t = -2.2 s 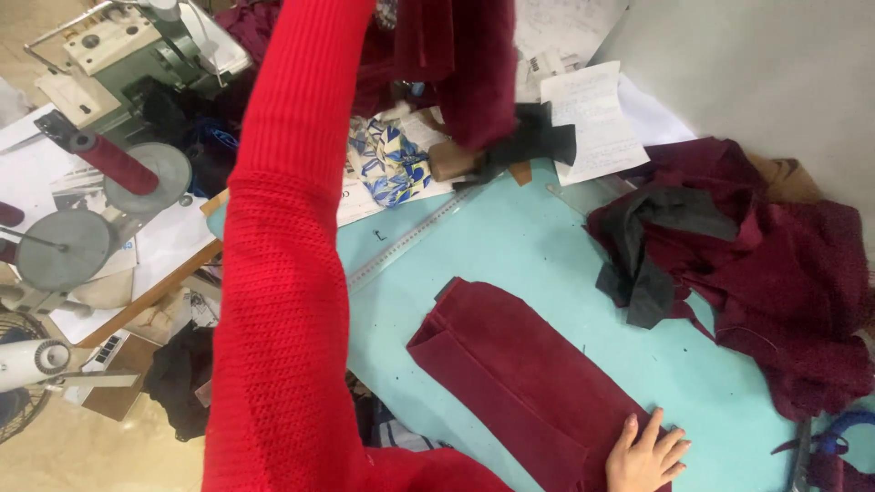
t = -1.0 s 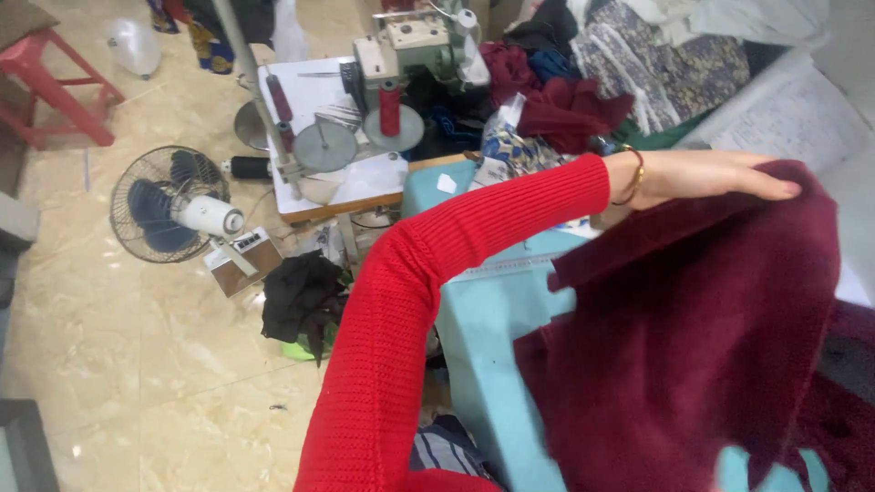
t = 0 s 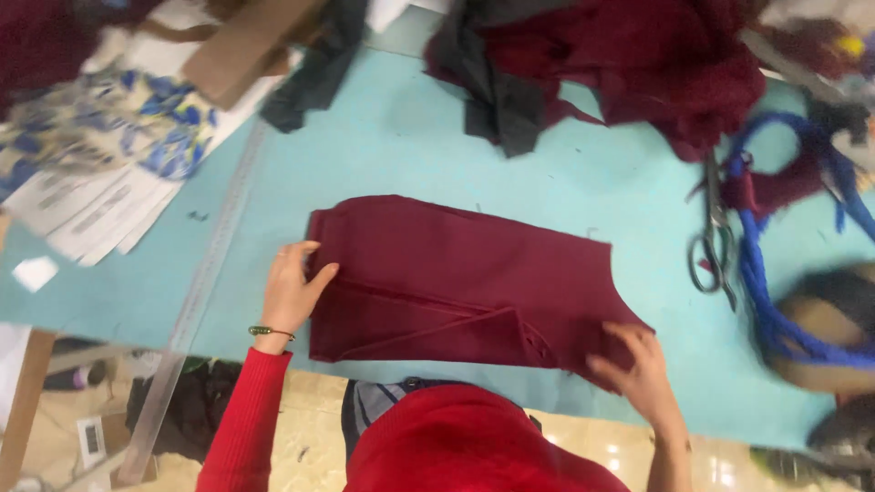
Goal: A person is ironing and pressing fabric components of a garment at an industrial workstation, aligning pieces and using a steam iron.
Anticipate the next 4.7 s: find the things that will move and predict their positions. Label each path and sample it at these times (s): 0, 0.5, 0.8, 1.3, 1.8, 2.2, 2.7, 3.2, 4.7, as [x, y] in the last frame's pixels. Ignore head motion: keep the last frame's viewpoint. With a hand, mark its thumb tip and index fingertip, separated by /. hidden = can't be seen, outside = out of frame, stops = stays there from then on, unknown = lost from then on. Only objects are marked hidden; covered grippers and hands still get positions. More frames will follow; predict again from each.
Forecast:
left hand: [333, 267]/[320, 248] [339, 246]/[326, 241] [335, 237]/[327, 234] [333, 242]/[325, 242] [331, 243]/[323, 245] [329, 238]/[319, 239] [328, 240]/[318, 243] [323, 244]/[312, 247] [543, 320]/[548, 287]
right hand: [593, 363]/[604, 328] [606, 294]/[620, 290] [607, 295]/[617, 297] [616, 287]/[619, 292] [607, 285]/[613, 290] [617, 277]/[620, 289] [611, 280]/[616, 291] [603, 284]/[606, 293] [624, 337]/[650, 310]

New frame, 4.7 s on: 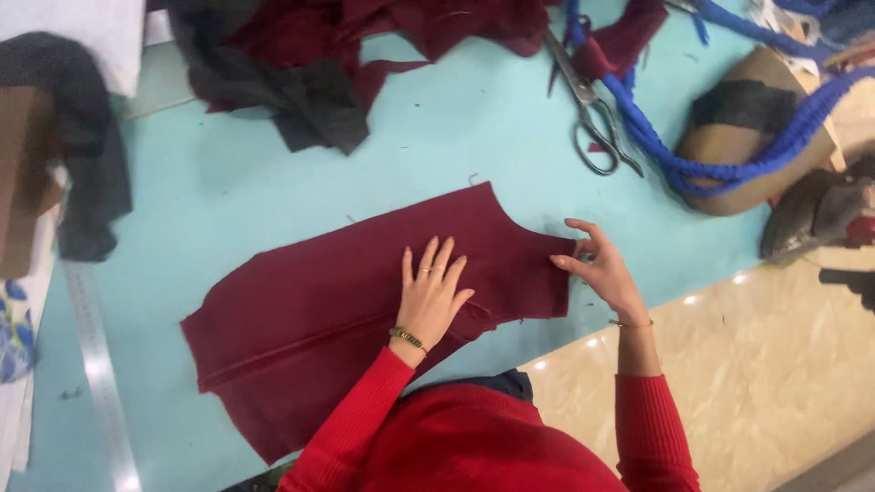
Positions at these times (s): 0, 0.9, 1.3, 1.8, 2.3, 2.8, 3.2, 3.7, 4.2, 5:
maroon fabric garment panel: [376, 307] [391, 302] [391, 302] [399, 299] [392, 299] [382, 302] [378, 306] [376, 307] stops
left hand: [473, 290]/[463, 257] [488, 323]/[484, 318] [491, 324]/[486, 321] [495, 323]/[488, 324] [508, 319]/[498, 303] [483, 285]/[482, 265] [449, 273]/[435, 255] [443, 271]/[428, 252] [409, 282]/[391, 263] [352, 289]/[329, 284]
right hand: [553, 265]/[566, 224] [558, 283]/[574, 250] [559, 281]/[585, 249] [560, 284]/[585, 255] [563, 275]/[584, 249] [558, 261]/[566, 241] [446, 255]/[442, 234] [447, 255]/[449, 249] [402, 268]/[396, 256] [384, 288]/[378, 273]

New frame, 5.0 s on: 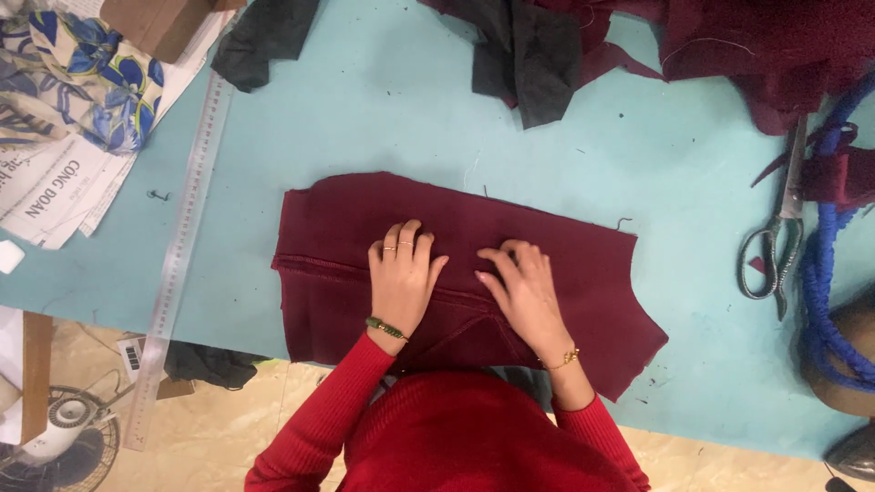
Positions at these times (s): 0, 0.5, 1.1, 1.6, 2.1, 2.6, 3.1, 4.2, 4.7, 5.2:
maroon fabric garment panel: [458, 280] [461, 280] [454, 282] [451, 278] [429, 292] [426, 294] [424, 296] [468, 283] stops
left hand: [447, 255]/[430, 238] [486, 273]/[478, 249] [531, 302]/[524, 280] [519, 308]/[515, 280] [375, 238]/[320, 209] [382, 236]/[324, 204] [389, 236]/[379, 215] [403, 243]/[366, 192] stops
right hand: [479, 275]/[482, 257] [501, 276]/[505, 261] [551, 278]/[562, 261] [556, 282]/[565, 276] [558, 284]/[563, 282] [557, 284]/[567, 262] [559, 283]/[568, 262] [552, 306]/[573, 274] [662, 353]/[670, 354] [666, 343]/[662, 349]

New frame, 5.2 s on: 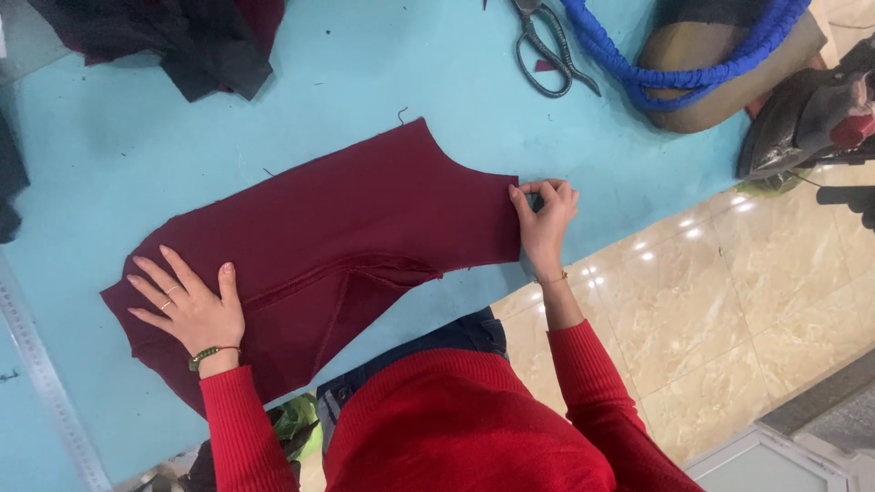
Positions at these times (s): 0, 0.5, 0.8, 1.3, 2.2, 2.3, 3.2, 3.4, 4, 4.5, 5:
maroon fabric garment panel: [317, 260] [319, 259] [318, 260] [320, 258] [318, 257] [314, 262] [305, 283] [307, 280] [315, 269] stops
left hand: [227, 263]/[160, 251] [373, 277]/[358, 245] [414, 284]/[408, 265] [413, 277]/[417, 269] [433, 269]/[425, 250] [381, 249]/[363, 231] [240, 259]/[177, 276] [237, 255]/[153, 283] [229, 242]/[157, 251] [257, 219]/[193, 207] [350, 223]/[310, 193]
right hand: [513, 187]/[517, 194] [525, 202]/[521, 209] [513, 220]/[521, 218] [513, 222]/[523, 225] [472, 241]/[475, 205] [467, 240]/[467, 202] [484, 233]/[480, 200] [484, 233]/[481, 199] [482, 231]/[483, 192] [484, 230]/[486, 192] [473, 223]/[476, 184]

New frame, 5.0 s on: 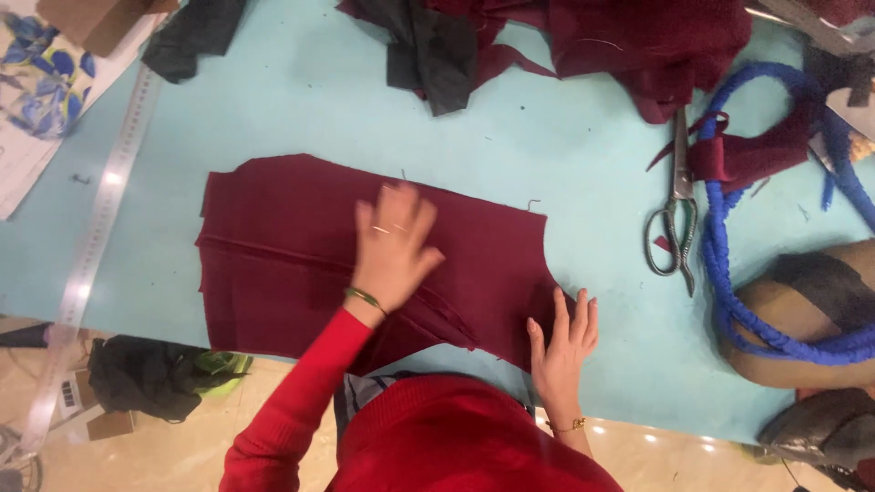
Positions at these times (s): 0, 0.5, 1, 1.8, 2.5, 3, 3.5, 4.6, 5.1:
left hand: [435, 250]/[425, 206] [474, 265]/[472, 236] [358, 217]/[309, 178] [333, 203]/[279, 185] [324, 205]/[260, 175] [489, 271]/[487, 219] [478, 263]/[471, 226] [499, 316]/[496, 289] [435, 262]/[422, 235]
right hand: [533, 321]/[556, 292] [495, 305]/[512, 273] [496, 305]/[511, 274] [499, 306]/[515, 274] [499, 305]/[515, 274] [498, 307]/[514, 275] [504, 310]/[520, 280] [506, 311]/[518, 280] [495, 303]/[499, 276]

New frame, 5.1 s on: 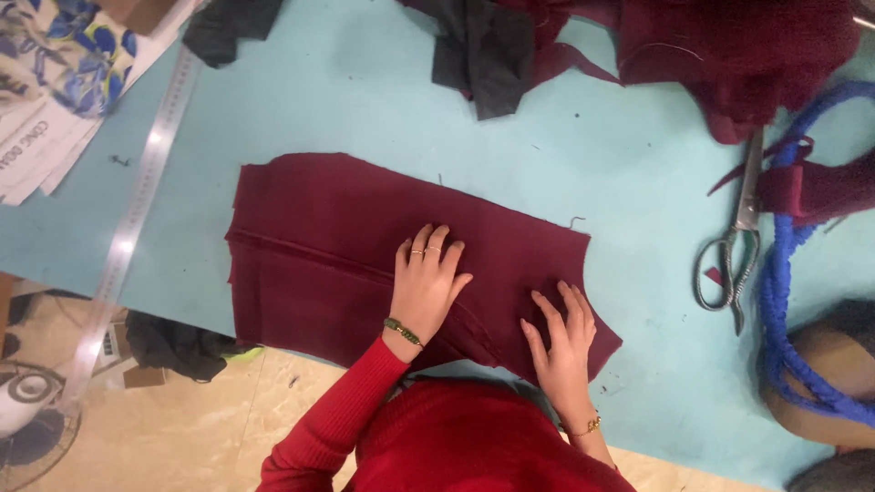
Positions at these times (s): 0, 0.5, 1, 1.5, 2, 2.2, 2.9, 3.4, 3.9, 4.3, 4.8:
left hand: [469, 273]/[458, 245] [426, 245]/[407, 213] [433, 253]/[418, 224] [467, 288]/[457, 257] [496, 317]/[489, 284] [507, 325]/[503, 290] [501, 338]/[506, 303] [478, 360]/[476, 322] [386, 366]/[366, 337] [332, 373]/[310, 345] [314, 370]/[309, 341]
right hand: [528, 323]/[535, 296] [524, 324]/[528, 298] [524, 323]/[528, 297] [522, 320]/[529, 294] [540, 340]/[544, 318] [560, 342]/[568, 323] [728, 303]/[749, 287] [508, 211]/[521, 177] [399, 148]/[390, 109] [290, 54]/[264, 6] outside

